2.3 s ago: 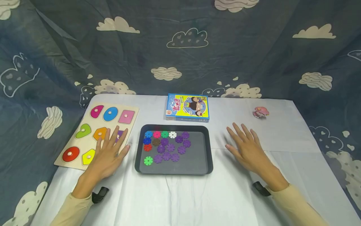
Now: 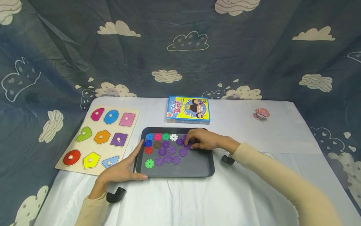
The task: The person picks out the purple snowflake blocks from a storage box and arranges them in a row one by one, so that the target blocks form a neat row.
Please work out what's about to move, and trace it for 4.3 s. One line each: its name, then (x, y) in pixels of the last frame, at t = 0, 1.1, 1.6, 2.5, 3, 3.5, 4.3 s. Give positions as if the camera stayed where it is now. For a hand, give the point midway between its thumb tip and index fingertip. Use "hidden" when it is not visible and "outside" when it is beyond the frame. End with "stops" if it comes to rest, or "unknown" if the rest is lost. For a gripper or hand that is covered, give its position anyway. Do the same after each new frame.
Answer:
purple snowflake block: (188, 146) (190, 144) (198, 138) (218, 134) (220, 138) stops
right hand: (193, 147) (193, 146) (201, 137) (222, 135) stops

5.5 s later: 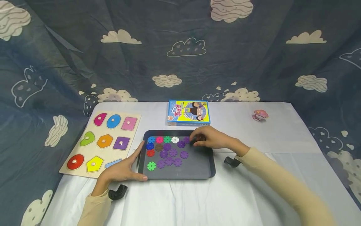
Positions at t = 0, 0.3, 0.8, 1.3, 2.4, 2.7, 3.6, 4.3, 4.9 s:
purple snowflake block: (184, 154) (184, 154) (184, 154) (184, 154) (188, 148) (192, 144) (215, 136) (228, 138) (229, 139)
right hand: (197, 143) (191, 148) (188, 156) (189, 156) (192, 149) (197, 144) (219, 135) (233, 136) (235, 138)

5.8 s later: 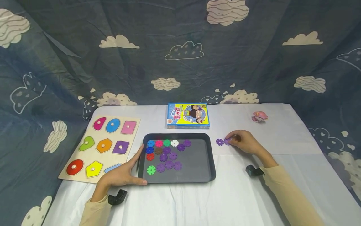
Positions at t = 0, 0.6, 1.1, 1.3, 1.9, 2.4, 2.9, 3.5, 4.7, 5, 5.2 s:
purple snowflake block: (187, 143) (187, 143) (187, 143) (187, 143) (187, 143) (187, 143) (188, 144) (192, 148) (193, 148) (194, 147) (196, 145)
right hand: (232, 140) (233, 140) (230, 138) (226, 138) (211, 138) (198, 142) (193, 146) (195, 149) (196, 150) (196, 148) (199, 146)

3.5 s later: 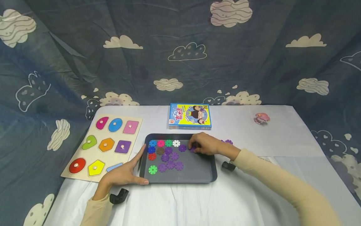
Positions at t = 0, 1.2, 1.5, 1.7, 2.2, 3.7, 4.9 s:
purple snowflake block: (193, 149) (195, 149) (196, 148) (198, 145) (208, 140) (239, 137) (237, 142)
right hand: (196, 149) (197, 151) (198, 149) (201, 147) (212, 140) (243, 136) (242, 141)

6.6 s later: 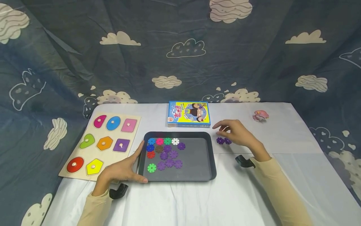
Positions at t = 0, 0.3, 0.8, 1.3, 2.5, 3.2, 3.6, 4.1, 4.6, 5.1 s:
purple snowflake block: (181, 146) (181, 146) (181, 146) (181, 146) (183, 148) (188, 146) (194, 143) (204, 139) (217, 135) (232, 135)
right hand: (220, 131) (212, 133) (199, 139) (189, 145) (189, 150) (192, 147) (197, 142) (208, 138) (221, 134) (236, 133)

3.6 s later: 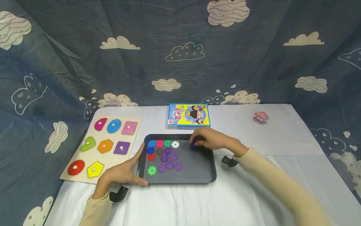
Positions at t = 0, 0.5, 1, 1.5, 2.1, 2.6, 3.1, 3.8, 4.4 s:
purple snowflake block: (194, 144) (204, 140) (216, 137) (232, 136) (242, 138) (246, 140) stops
right hand: (197, 144) (208, 140) (221, 136) (236, 135) (246, 136) (250, 138) stops

